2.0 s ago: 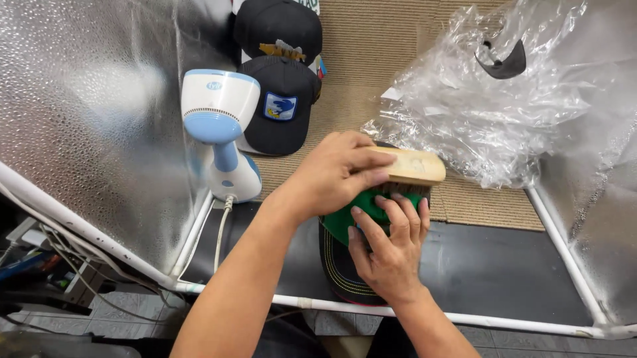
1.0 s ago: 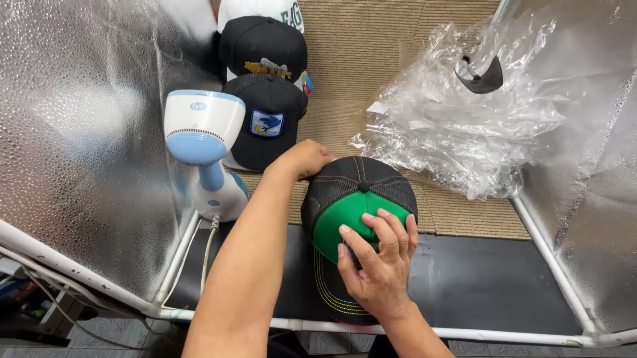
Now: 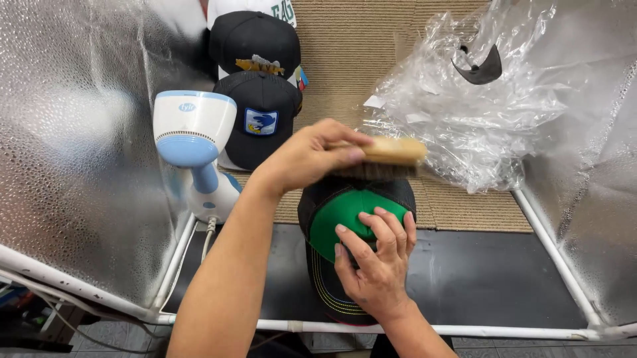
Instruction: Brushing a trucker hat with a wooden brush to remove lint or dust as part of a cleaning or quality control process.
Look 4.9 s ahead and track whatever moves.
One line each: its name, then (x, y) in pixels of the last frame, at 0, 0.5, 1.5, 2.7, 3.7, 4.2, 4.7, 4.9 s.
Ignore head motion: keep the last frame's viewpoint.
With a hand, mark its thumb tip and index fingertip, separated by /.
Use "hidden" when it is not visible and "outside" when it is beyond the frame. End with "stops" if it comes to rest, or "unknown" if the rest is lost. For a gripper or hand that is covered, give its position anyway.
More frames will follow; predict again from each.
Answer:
wooden bristle brush: (378, 156) (326, 152) (385, 173) (349, 158) (274, 226) (294, 207) (290, 202) (338, 225)
left hand: (360, 156)/(370, 145) (316, 149)/(317, 152) (378, 172)/(381, 165) (342, 168)/(347, 152) (262, 243)/(259, 214) (288, 219)/(279, 193) (292, 224)/(281, 202) (338, 244)/(330, 215)
right hand: (340, 243)/(338, 231) (338, 244)/(336, 232) (342, 243)/(339, 232) (347, 243)/(349, 226) (362, 172)/(360, 168) (371, 172)/(366, 165) (363, 162)/(377, 132) (351, 244)/(338, 208)

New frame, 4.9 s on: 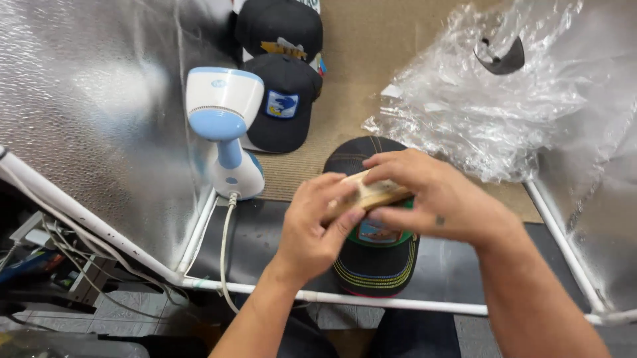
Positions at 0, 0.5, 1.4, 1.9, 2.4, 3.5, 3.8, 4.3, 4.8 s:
wooden bristle brush: (362, 195) (382, 129) (408, 162) (383, 197) (444, 197) (449, 211) (448, 210) (439, 177) (452, 184)
green and black trucker hat: (372, 215) (382, 211) (385, 210) (378, 211) (376, 208) (377, 207) (379, 207) (389, 197) (394, 198)
left hand: (362, 212)/(355, 185) (382, 202)/(356, 176) (379, 206)/(354, 173) (330, 183)/(335, 162) (335, 168)/(335, 150) (365, 144)/(369, 140) (366, 144)/(369, 140) (366, 150)/(368, 135) (359, 147)/(359, 133)
right hand: (374, 214)/(363, 179) (383, 125)/(380, 124) (421, 176)/(420, 153) (433, 201)/(443, 173) (440, 219)/(470, 190) (443, 231)/(475, 207) (444, 229)/(469, 204) (439, 199)/(462, 168) (459, 184)/(452, 178)

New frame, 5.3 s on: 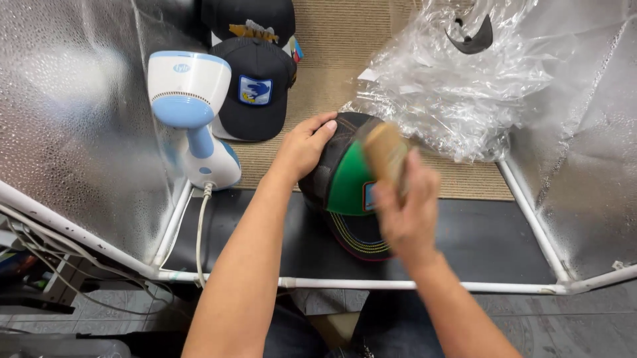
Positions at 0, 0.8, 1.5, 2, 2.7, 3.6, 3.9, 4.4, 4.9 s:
wooden bristle brush: (388, 164) (334, 227) (353, 228) (370, 197) (423, 205) (342, 248) (449, 203) (456, 204) (440, 216)
right hand: (379, 187)/(411, 157) (337, 242)/(331, 225) (362, 231)/(355, 227) (373, 223)/(383, 182) (420, 219)/(434, 203) (342, 268)/(350, 227) (448, 224)/(463, 196) (453, 220)/(469, 194) (438, 236)/(455, 207)

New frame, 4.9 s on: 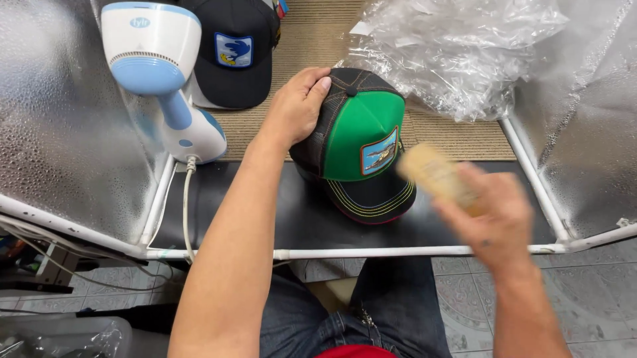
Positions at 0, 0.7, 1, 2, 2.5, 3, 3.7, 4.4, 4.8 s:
wooden bristle brush: (441, 180) (413, 171) (416, 185) (422, 167) (367, 205) (388, 211) (418, 160) (373, 220) (356, 192)
left hand: (325, 79)/(330, 70) (323, 74)/(326, 64) (342, 75)/(339, 71) (329, 79)/(333, 71) stops
right hand: (438, 201)/(458, 170) (427, 168)/(420, 171) (421, 193)/(431, 183) (424, 193)/(441, 158) (382, 219)/(377, 195) (400, 224)/(396, 189) (417, 175)/(427, 138) (385, 244)/(374, 200) (371, 207)/(361, 177)

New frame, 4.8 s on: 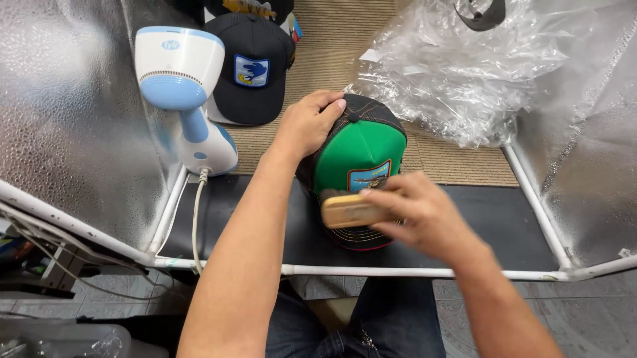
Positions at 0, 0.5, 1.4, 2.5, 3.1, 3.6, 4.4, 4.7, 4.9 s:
wooden bristle brush: (360, 210) (393, 134) (416, 134) (370, 203) (357, 142) (389, 133) (422, 120) (365, 94) (357, 100)
green and black trucker hat: (356, 166) (354, 171) (356, 171) (348, 171) (341, 182) (345, 175) stops
left hand: (342, 103)/(345, 94) (341, 98)/(345, 93) (330, 91)/(331, 96) (339, 95)/(343, 90) (332, 95)/(335, 98) (325, 90)/(338, 94) (326, 92)/(335, 94) (321, 101)/(332, 102) (326, 98)/(330, 99)
right hand: (374, 225)/(365, 195) (404, 180)/(416, 140) (421, 126)/(421, 119) (380, 216)/(387, 190) (406, 132)/(429, 101) (400, 144)/(403, 117) (430, 119)/(434, 110) (377, 99)/(373, 86) (365, 95)/(361, 94)

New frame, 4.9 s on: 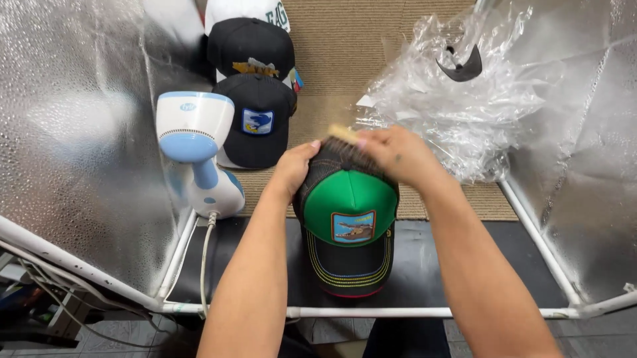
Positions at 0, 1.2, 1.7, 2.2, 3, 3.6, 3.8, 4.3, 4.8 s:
wooden bristle brush: (353, 146) (367, 150) (410, 193) (403, 190) (369, 153) (352, 133) (323, 136) (351, 141) hidden
left hand: (326, 143)/(330, 144) (321, 143)/(326, 140) (324, 143)/(326, 141) (322, 146)/(326, 143) (362, 172)/(369, 135) (336, 148)/(342, 135) (326, 133)/(336, 134) (352, 142)/(351, 135) (311, 150)/(306, 159)
right hand: (361, 143)/(357, 140) (388, 162)/(386, 153) (415, 189)/(417, 190) (383, 147)/(388, 155) (339, 216)/(346, 188) stops

